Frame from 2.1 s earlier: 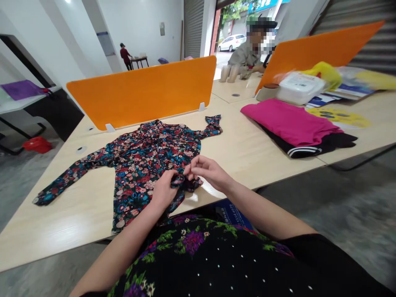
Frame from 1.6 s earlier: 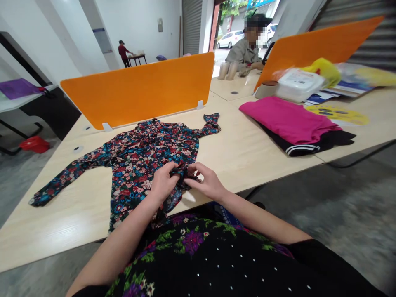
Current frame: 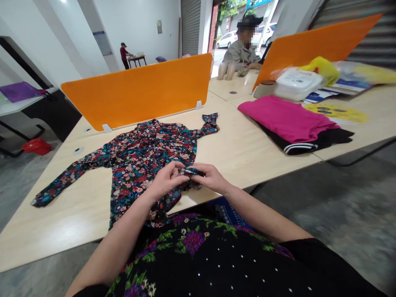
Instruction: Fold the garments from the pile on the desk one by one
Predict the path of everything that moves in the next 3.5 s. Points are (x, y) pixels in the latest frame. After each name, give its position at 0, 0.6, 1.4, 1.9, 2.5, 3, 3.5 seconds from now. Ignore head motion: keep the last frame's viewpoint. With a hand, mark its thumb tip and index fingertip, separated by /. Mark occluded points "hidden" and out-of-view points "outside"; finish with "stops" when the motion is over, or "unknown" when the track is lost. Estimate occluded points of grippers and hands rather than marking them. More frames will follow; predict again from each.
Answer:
left hand: (187, 176)/(185, 170) (173, 175)/(172, 177) (167, 184)/(171, 176) (159, 170)/(158, 159) (132, 219)/(131, 204) (132, 217)/(131, 209) (111, 211)/(115, 208)
right hand: (190, 177)/(185, 175) (203, 172)/(195, 169) (213, 173)/(207, 171) (226, 173)/(219, 173) (215, 176)/(215, 174) (216, 172)/(219, 168) (216, 171)/(218, 168)

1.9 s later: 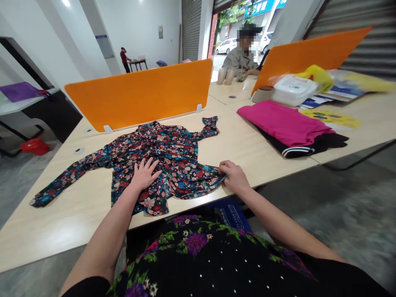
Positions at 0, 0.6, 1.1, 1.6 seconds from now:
left hand: (160, 170)/(158, 159) (132, 218)/(131, 204) (132, 217)/(131, 209) (112, 210)/(116, 207)
right hand: (226, 174)/(219, 174) (215, 177)/(215, 175) (216, 173)/(219, 169) (216, 172)/(218, 169)

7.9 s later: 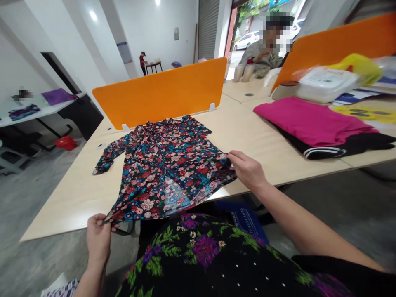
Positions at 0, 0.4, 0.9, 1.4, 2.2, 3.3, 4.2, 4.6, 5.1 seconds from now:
left hand: (113, 218)/(103, 216) (119, 218)/(114, 215) (121, 221)/(113, 216) (116, 233)/(120, 225) (144, 190)/(144, 181) (179, 209)/(189, 198) (175, 218)/(183, 204) (157, 199)/(155, 183) (135, 170)/(133, 162)
right hand: (231, 162)/(223, 159) (216, 185)/(214, 179) (160, 201)/(160, 201) (193, 197)/(187, 200) (212, 181)/(207, 184) (244, 164)/(240, 167) (228, 202)/(230, 209) (204, 208)/(189, 198) (196, 155)/(189, 152)

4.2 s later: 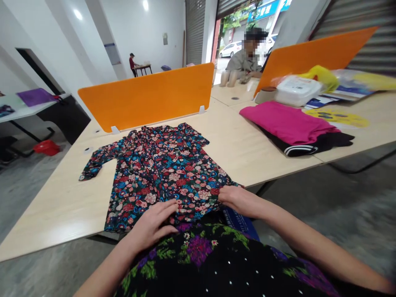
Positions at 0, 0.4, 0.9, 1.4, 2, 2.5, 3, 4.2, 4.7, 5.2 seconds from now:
dark floral shirt: (162, 172) (161, 172) (161, 174) (164, 173) (163, 171) (160, 166) (159, 169) (162, 165) (171, 170) (171, 174)
left hand: (170, 221)/(177, 206) (151, 202)/(148, 186) (126, 174)/(124, 165) (115, 156)/(111, 155) (144, 136)/(140, 138) (132, 126)/(130, 122) (136, 135)/(135, 137) (149, 140)/(148, 137) (162, 142)/(159, 136) unknown
right hand: (221, 201)/(223, 208) (198, 208)/(183, 200) (189, 156)/(182, 153) (181, 139)/(183, 135) (159, 133)/(161, 133) (163, 122)/(160, 121) (161, 127)/(160, 129) (174, 130)/(172, 128) (215, 125)/(213, 126) (221, 125)/(226, 129)

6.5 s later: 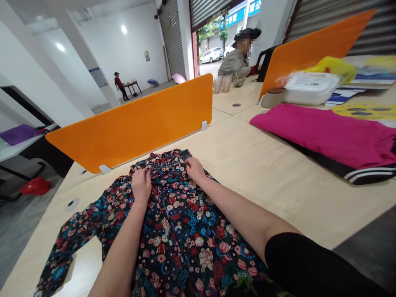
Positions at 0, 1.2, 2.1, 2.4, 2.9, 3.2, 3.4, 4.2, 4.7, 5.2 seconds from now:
dark floral shirt: (173, 214) (170, 218) (170, 218) (168, 218) (172, 219) (169, 219) (169, 220) (168, 224) (171, 223) (167, 226)
left hand: (148, 172)/(148, 171) (127, 186)/(129, 186) (133, 189)/(134, 187) (125, 192)/(127, 189) (130, 189)/(128, 188) (122, 186)/(124, 187) (115, 190)/(116, 190) (97, 222)/(89, 221) (4, 280)/(5, 279) (107, 189)/(109, 174)
right hand: (189, 166)/(183, 165) (187, 167)/(185, 169) (177, 179)/(176, 180) (178, 177)/(176, 179) (181, 171)/(179, 170) (181, 173)/(178, 170) stops

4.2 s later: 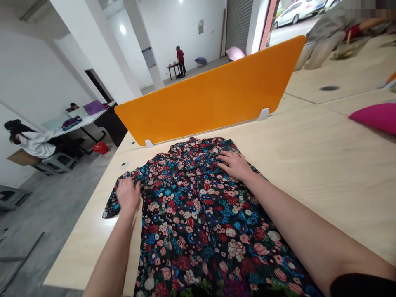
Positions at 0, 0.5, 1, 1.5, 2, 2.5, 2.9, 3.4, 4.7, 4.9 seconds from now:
dark floral shirt: (198, 203) (198, 203) (201, 203) (198, 204) (199, 206) (199, 204) (199, 202) (198, 202) (207, 220) (207, 220)
left hand: (141, 181)/(135, 179) (91, 197)/(91, 196) (153, 158)/(156, 145) (162, 177)/(157, 168) (157, 175)/(153, 168) (165, 174)/(161, 165) (166, 175)/(161, 164) (168, 173)/(164, 164) (176, 214)/(170, 195) (194, 255)/(189, 227)
right hand: (218, 163)/(216, 158) (219, 163)/(216, 158) (218, 162)/(215, 158) (206, 159)/(211, 165) (209, 153)/(207, 154) (215, 165)/(210, 162) (212, 156)/(206, 154) (200, 167)/(202, 156) (227, 208)/(222, 184) (233, 253)/(221, 221)

